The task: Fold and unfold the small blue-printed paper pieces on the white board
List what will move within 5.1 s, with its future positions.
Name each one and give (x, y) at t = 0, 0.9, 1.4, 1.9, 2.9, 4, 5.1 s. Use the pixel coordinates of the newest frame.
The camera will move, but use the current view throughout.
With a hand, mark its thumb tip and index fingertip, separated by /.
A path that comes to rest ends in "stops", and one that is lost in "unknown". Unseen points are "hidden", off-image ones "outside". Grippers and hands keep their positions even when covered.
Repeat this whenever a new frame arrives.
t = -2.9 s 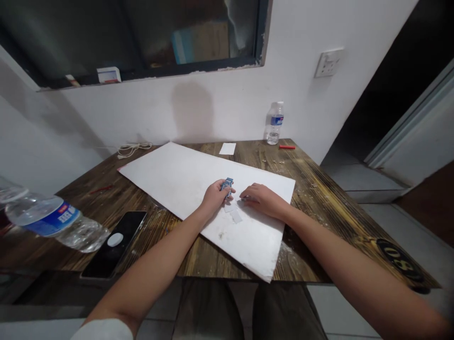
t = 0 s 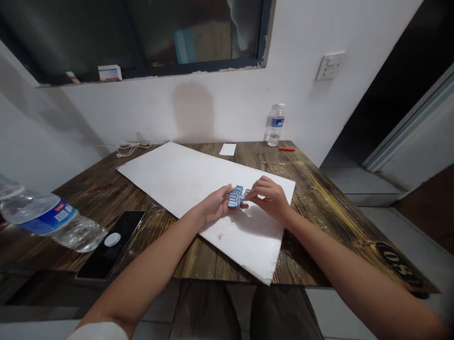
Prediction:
stack of blue-printed paper pieces: (236, 196) (228, 190) (226, 188) (234, 196) (223, 187) stops
left hand: (233, 186)/(244, 192) (229, 195)/(235, 188) (229, 196)/(233, 186) (236, 198)/(242, 192) (226, 188)/(226, 182) stops
right hand: (245, 196)/(245, 200) (238, 216)/(239, 206) (239, 221)/(239, 213) (243, 197)/(241, 200) (240, 209)/(239, 201) (242, 206)/(238, 201) (244, 205)/(237, 202)

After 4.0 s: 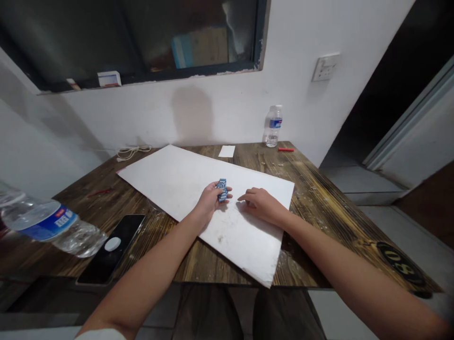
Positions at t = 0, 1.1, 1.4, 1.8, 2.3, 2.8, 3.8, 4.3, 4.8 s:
stack of blue-printed paper pieces: (222, 190) (223, 189) (225, 192) (237, 205) (224, 191) (224, 192) (221, 190) (223, 191) (225, 193)
left hand: (225, 191)/(226, 186) (225, 191)/(226, 186) (228, 192)/(229, 187) (240, 196)/(245, 199) (228, 191)/(230, 187) (227, 191)/(229, 187) (224, 190)/(224, 185) (225, 190)/(226, 187) (227, 192)/(229, 189)
right hand: (242, 208)/(238, 203) (244, 206)/(237, 204) (241, 202)/(240, 206) (241, 203)/(236, 204) (246, 196)/(243, 189) (243, 207)/(240, 204) (243, 208)/(244, 205) (243, 208)/(244, 205) (247, 212)/(247, 209)

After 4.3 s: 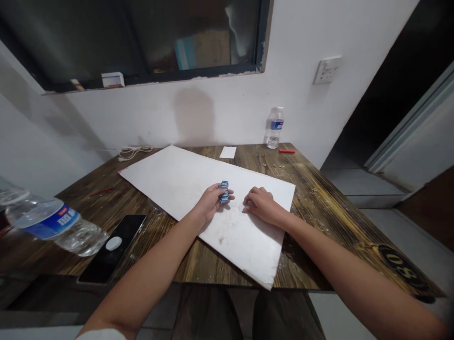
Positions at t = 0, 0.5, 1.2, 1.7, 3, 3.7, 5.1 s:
stack of blue-printed paper pieces: (224, 192) (226, 194) (225, 194) (226, 194) (236, 202) (223, 192) (224, 193)
small paper piece: (245, 209) (247, 212) (247, 212) (245, 211) (239, 200) hidden hidden
left hand: (226, 190)/(228, 188) (229, 193)/(230, 190) (228, 192)/(229, 189) (228, 193)/(229, 189) (240, 196)/(242, 198) (226, 190)/(227, 187) (226, 191)/(227, 188)
right hand: (244, 210)/(245, 206) (248, 213)/(248, 210) (248, 213)/(247, 211) (248, 212)/(248, 210) (241, 202)/(236, 202) (238, 224)/(232, 213) (243, 211)/(237, 212)

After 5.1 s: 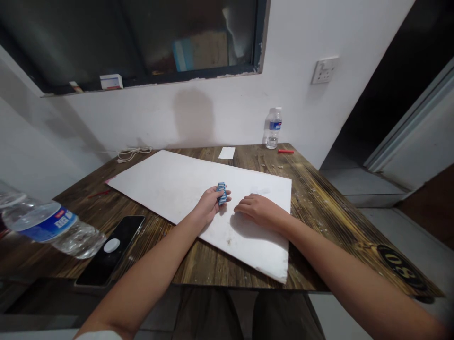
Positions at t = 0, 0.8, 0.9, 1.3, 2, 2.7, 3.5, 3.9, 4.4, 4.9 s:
stack of blue-printed paper pieces: (222, 194) (230, 198) (231, 198) (237, 205) (230, 198) (230, 198) (229, 199) (229, 198) (237, 203) (236, 202)
small paper piece: hidden hidden hidden hidden (254, 192) (250, 195) (249, 198) (248, 196) (241, 198) hidden
left hand: (225, 192)/(226, 189) (233, 196)/(234, 193) (233, 196)/(235, 194) (242, 199)/(244, 201) (233, 196)/(235, 195) (233, 197)/(234, 196) (232, 196)/(235, 196) (232, 196)/(234, 195) (240, 198)/(244, 199) (245, 206)/(247, 203)
right hand: (242, 212)/(236, 213) (240, 202)/(238, 203) (240, 202)/(238, 202) (241, 203)/(241, 199) (255, 195)/(253, 186) (251, 198)/(248, 194) (250, 198)/(250, 198) (252, 194)/(248, 196) (243, 198)/(243, 199) (242, 196)/(244, 201)

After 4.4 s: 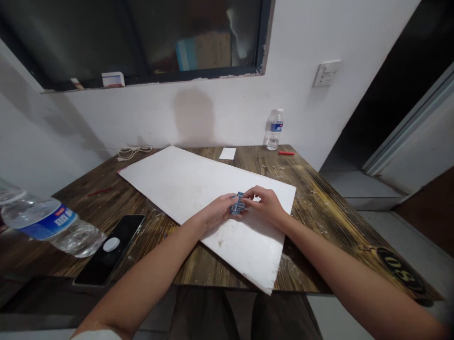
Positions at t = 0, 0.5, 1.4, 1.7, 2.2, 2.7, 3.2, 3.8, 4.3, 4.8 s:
stack of blue-printed paper pieces: (238, 203) (238, 202) (228, 194) (230, 193) (231, 194) (231, 195) (235, 198) stops
small paper piece: hidden hidden (262, 201) (262, 201) (263, 202) (263, 201) (244, 199) (240, 199) hidden hidden
left hand: (241, 198)/(245, 200) (247, 206)/(248, 204) (229, 201)/(232, 189) (234, 197)/(237, 192) (234, 199)/(237, 193) (235, 199)/(235, 192) (239, 201)/(242, 196) (242, 202)/(245, 200) stops
right hand: (244, 199)/(244, 200) (243, 197)/(246, 202) (263, 204)/(264, 199) (263, 204)/(264, 200) (263, 205)/(265, 202) (264, 203)/(266, 200) (247, 198)/(247, 201) (242, 204)/(238, 204) (256, 213)/(256, 201) (257, 212)/(256, 202)

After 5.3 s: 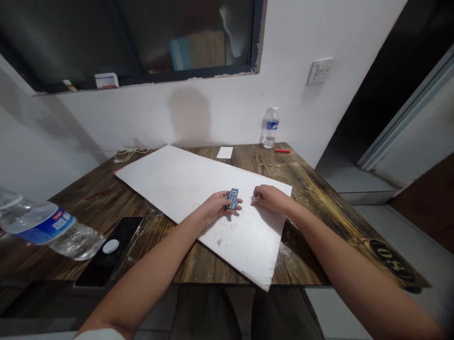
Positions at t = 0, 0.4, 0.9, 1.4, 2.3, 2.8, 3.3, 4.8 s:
small paper piece: (254, 200) (253, 197) (253, 196) (237, 197) hidden hidden hidden hidden
left hand: (236, 202)/(238, 198) (235, 202)/(239, 198) (235, 201)/(239, 199) (237, 202)/(239, 197) (237, 203)/(237, 189) (233, 202)/(240, 201) (234, 202)/(238, 204) (235, 205)/(237, 195)
right hand: (252, 203)/(254, 199) (252, 197)/(251, 195) (246, 200)/(257, 199) (241, 200)/(234, 200) (241, 200)/(244, 199) stops

